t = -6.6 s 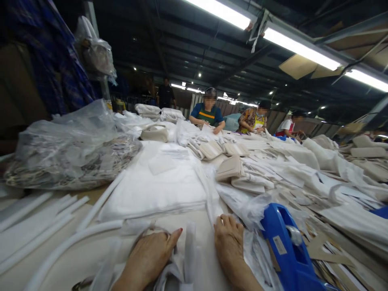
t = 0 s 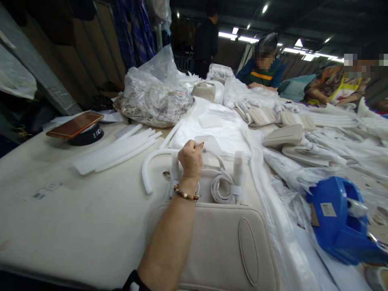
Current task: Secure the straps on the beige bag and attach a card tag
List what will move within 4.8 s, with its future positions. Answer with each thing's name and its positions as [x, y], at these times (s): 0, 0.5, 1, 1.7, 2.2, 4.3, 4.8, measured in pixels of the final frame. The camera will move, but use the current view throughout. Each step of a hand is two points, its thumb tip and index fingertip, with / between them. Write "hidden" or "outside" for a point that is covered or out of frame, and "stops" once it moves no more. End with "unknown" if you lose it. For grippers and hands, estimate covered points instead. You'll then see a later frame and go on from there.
beige bag with coiled straps: [215, 242] [203, 237] [205, 237] [207, 239] [210, 240] hidden hidden
translucent white wrapping strip: [207, 146] [211, 149] [215, 194] [210, 214] [209, 215] [205, 207] [203, 209]
left hand: [200, 144]/[195, 153] [213, 150]/[206, 155] [206, 193]/[214, 199] [214, 219]/[217, 221] [205, 240]/[213, 233] [194, 178]/[200, 180] [195, 174]/[199, 174]

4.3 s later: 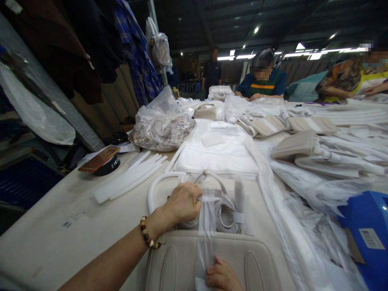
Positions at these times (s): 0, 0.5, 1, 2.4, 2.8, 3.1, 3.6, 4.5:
beige bag with coiled straps: hidden hidden [210, 266] [208, 264] [211, 273] [210, 278] stops
left hand: [194, 202]/[200, 203] [196, 197]/[201, 197] [202, 191]/[202, 188] [215, 193]/[210, 187] [212, 189]/[212, 188] [190, 268]/[212, 258] [205, 269]/[211, 259] [199, 289]/[210, 285]

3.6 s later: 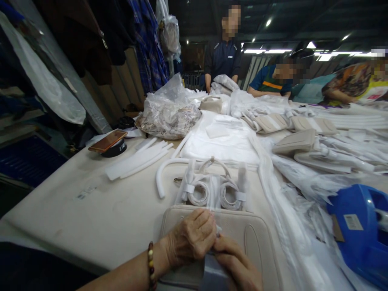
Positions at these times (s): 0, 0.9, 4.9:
translucent white wrapping strip: [213, 212] [214, 214] [214, 221]
left hand: [213, 234]/[217, 228] [209, 247]/[217, 247] [215, 263]/[216, 224]
right hand: [222, 263]/[215, 265] [218, 275]/[214, 280] unknown

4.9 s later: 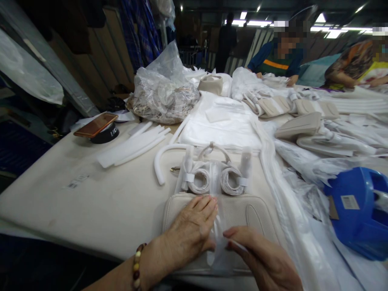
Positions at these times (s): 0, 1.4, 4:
translucent white wrapping strip: [216, 206] [217, 196] [216, 196]
left hand: [218, 245]/[219, 209] [213, 226]/[220, 218] [220, 231]/[222, 216]

